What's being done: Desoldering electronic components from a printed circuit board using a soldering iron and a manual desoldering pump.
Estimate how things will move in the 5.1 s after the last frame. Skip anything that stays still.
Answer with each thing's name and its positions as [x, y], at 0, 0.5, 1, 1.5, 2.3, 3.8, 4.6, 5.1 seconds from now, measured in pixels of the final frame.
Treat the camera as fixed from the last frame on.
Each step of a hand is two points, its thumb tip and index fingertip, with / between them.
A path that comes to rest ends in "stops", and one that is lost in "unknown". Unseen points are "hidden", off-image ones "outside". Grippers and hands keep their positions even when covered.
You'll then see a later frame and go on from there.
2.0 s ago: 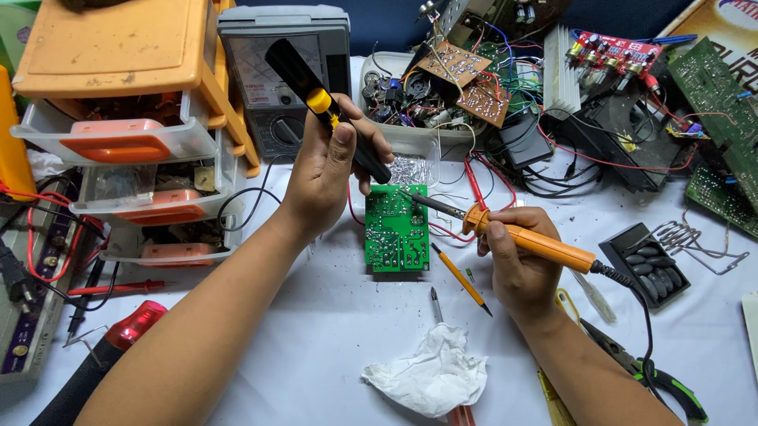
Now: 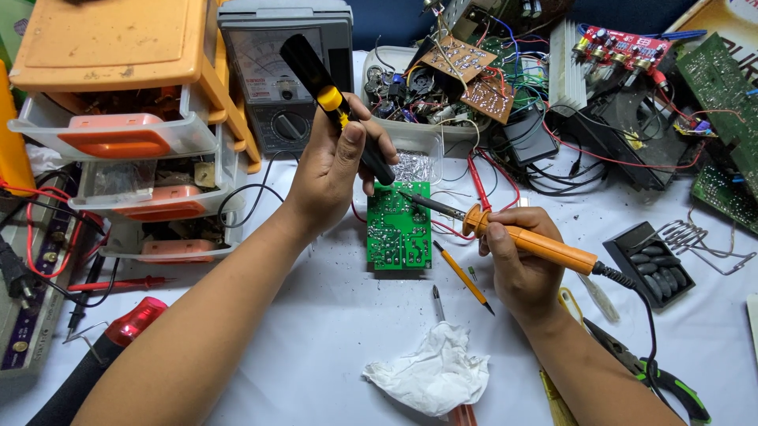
orange soldering iron: [509, 234] [510, 234] [509, 233] [510, 233] [515, 233] [526, 236] [523, 236] [520, 235]
black and yellow desoldering pump: [339, 112] [342, 115] [344, 115] [347, 117] [344, 116] [371, 70] [362, 72] [338, 64]
left hand: [352, 127]/[369, 120] [356, 129]/[371, 122] [357, 129]/[372, 122] [362, 132]/[377, 125] [361, 127]/[373, 121] outside/[380, 68] [346, 26]/[370, 63] [309, 17]/[342, 50]
right hand: [503, 225]/[493, 219] [503, 224]/[494, 219] [502, 224]/[491, 219] [502, 224]/[493, 218] [506, 222]/[497, 216] [520, 226]/[507, 220] stops

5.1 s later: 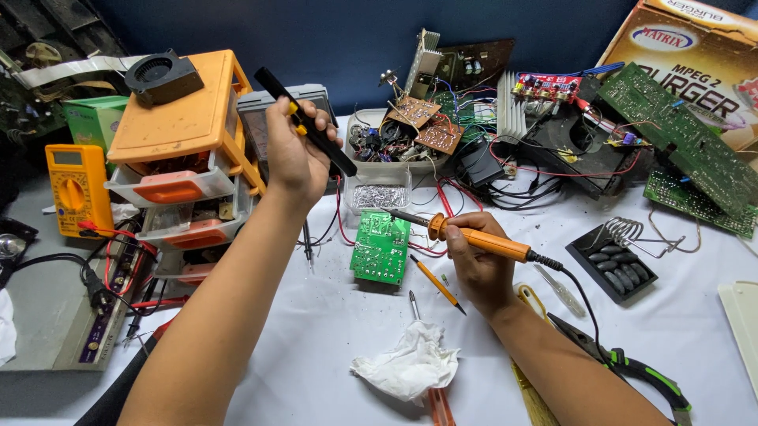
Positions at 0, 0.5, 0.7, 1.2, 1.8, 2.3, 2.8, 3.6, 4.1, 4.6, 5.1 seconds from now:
black and yellow desoldering pump: [307, 123] [306, 134] [303, 133] [321, 113] [322, 127] [331, 131] [340, 112] [330, 128] [309, 105] [326, 225] [329, 229]
left hand: [284, 97]/[309, 114] [285, 109]/[295, 110] [281, 109]/[293, 111] [332, 106]/[331, 90] [281, 98]/[330, 123] [324, 108]/[342, 124] [350, 106]/[357, 114] [304, 92]/[337, 127] [321, 95]/[325, 104] [344, 230]/[341, 231] [349, 235]/[348, 234]

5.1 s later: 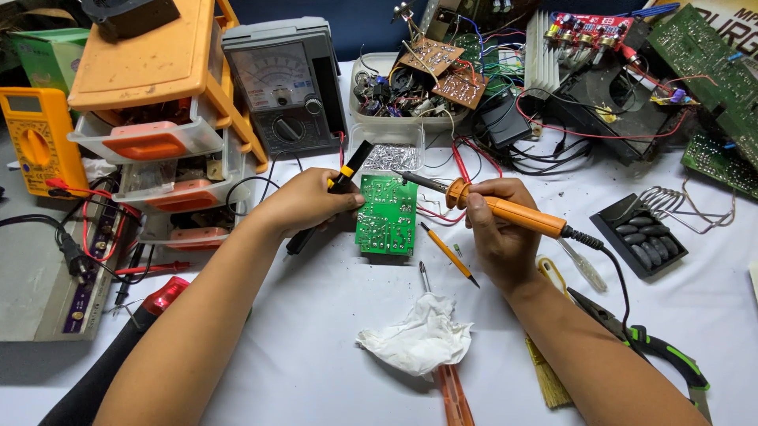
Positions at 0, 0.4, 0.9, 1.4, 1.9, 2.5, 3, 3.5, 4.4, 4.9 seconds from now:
black and yellow desoldering pump: [332, 194] [326, 189] [310, 143] [305, 95] [314, 114] [296, 105] [308, 112] [314, 115] stops
left hand: [354, 201]/[353, 199] [352, 196]/[350, 193] [336, 143]/[335, 150] [316, 99]/[323, 82] [319, 120]/[327, 102] [292, 105]/[311, 96] [310, 113]/[329, 114] [322, 119]/[336, 120] [332, 122]/[342, 121] [336, 125]/[345, 124]

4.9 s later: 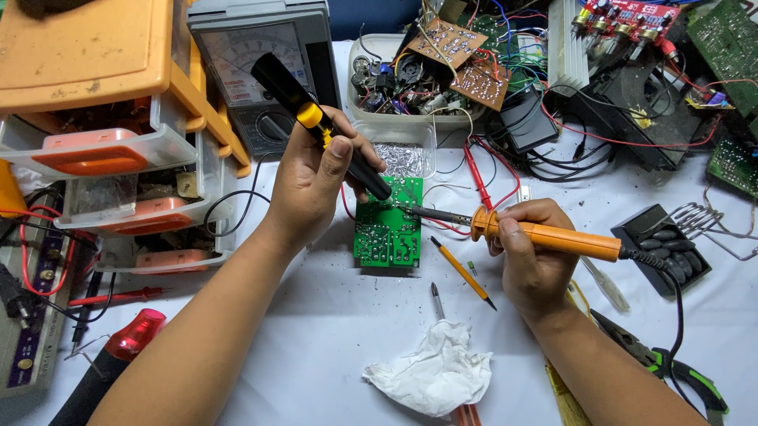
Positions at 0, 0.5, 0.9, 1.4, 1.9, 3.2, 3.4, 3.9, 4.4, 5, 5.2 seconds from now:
orange soldering iron: [522, 232] [523, 232] [525, 231] [525, 228] [528, 226] [519, 238] [509, 246] [500, 244] [502, 240] [503, 228] [503, 231]
black and yellow desoldering pump: [322, 128] [320, 127] [314, 122] [305, 122] [303, 119] [287, 126] [291, 129] [307, 135] [305, 134] [316, 137] [317, 138]
left hand: [344, 140]/[353, 136] [341, 139]/[351, 134] [331, 132]/[344, 127] [319, 123]/[332, 120] [319, 126]/[333, 120] [303, 127]/[318, 128] [312, 135]/[324, 133] [330, 147]/[341, 138] [329, 147]/[340, 136] [339, 151]/[349, 144] [339, 151]/[349, 145]
right hand: [512, 220]/[502, 219] [511, 220]/[502, 218] [514, 219]/[504, 217] [515, 215]/[505, 213] [519, 215]/[508, 210] [509, 225]/[500, 223] [499, 234]/[491, 231] [490, 235]/[483, 231] [492, 231]/[482, 228] [495, 220]/[485, 220] [493, 223]/[485, 222]

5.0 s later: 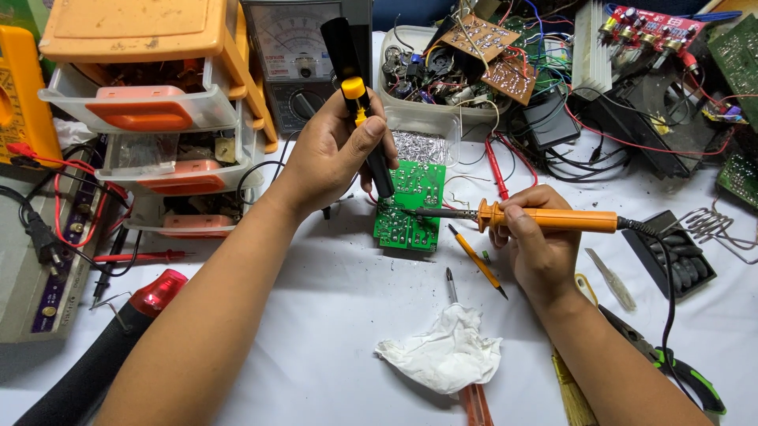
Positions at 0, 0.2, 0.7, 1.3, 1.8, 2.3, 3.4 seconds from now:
black and yellow desoldering pump: [359, 110] [360, 111] [361, 111] [362, 110] [360, 109] [360, 109] [372, 126]
left hand: [381, 124]/[388, 121] [382, 124]/[388, 121] [383, 123]/[389, 120] [383, 124]/[382, 121] [382, 121]/[380, 121] [382, 121]/[380, 119] [393, 152]/[397, 138]

